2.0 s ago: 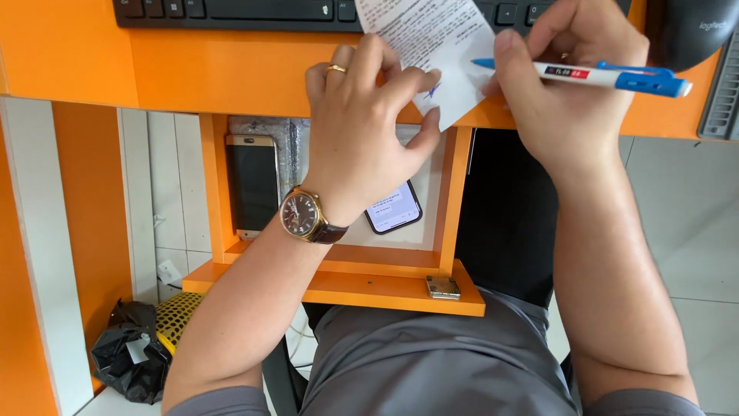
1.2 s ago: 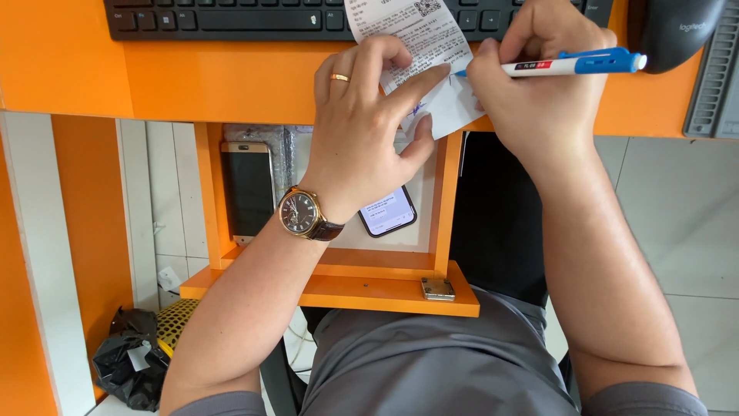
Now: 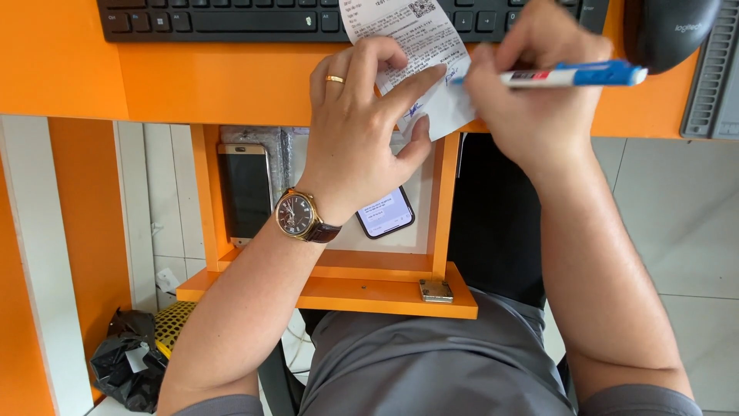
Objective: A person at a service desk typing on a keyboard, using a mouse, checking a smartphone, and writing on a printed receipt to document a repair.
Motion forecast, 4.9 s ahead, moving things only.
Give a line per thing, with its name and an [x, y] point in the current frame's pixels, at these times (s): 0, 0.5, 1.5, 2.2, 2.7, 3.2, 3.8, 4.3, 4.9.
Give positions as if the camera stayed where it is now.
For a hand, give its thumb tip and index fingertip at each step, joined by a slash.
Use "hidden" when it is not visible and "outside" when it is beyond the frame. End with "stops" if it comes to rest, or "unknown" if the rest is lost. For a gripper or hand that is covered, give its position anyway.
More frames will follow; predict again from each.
blue and white ballpoint pen: [551, 77] [624, 73] hidden hidden hidden hidden hidden hidden hidden
signed white printed receipt: [413, 49] [418, 49] [391, 51] [438, 34] [491, 125] [451, 205] [211, 168] [296, 175] [316, 174]
left hand: [426, 115]/[436, 70] [428, 117]/[439, 60] [342, 127]/[373, 88] [382, 131]/[389, 70] [435, 177]/[452, 182] [403, 236]/[433, 184] [186, 174]/[176, 147] [277, 198]/[265, 158] [254, 174]/[256, 169]
right hand: [486, 33]/[509, 65] [569, 10]/[563, 61] unknown

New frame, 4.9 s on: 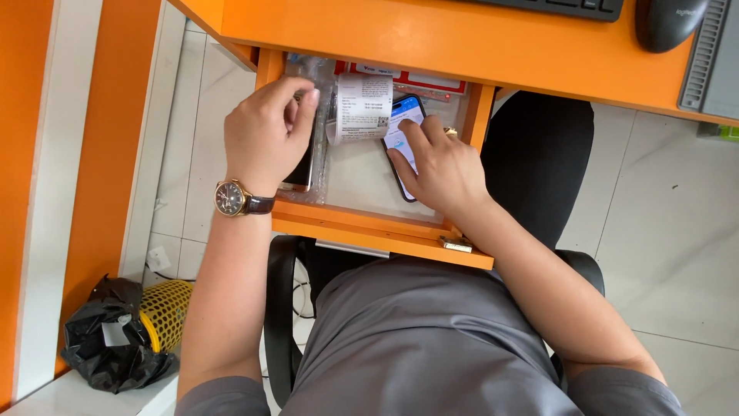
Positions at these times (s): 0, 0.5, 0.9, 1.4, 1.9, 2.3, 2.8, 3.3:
signed white printed receipt: [363, 109] [358, 124] [367, 117] [355, 81] [354, 72] [340, 72] stops
left hand: [311, 96]/[312, 96] [351, 125]/[367, 118] [356, 124]/[381, 117] [367, 124]/[398, 85] [374, 113]/[390, 83] [329, 163]/[352, 119] [381, 215]/[382, 181] [385, 217]/[383, 195]
right hand: [392, 148]/[410, 130] [398, 148]/[405, 138] [399, 149]/[401, 139] [400, 146]/[405, 142] [416, 136]/[416, 128] [397, 144]/[411, 104] [412, 146]/[417, 135] [509, 139]/[474, 157]

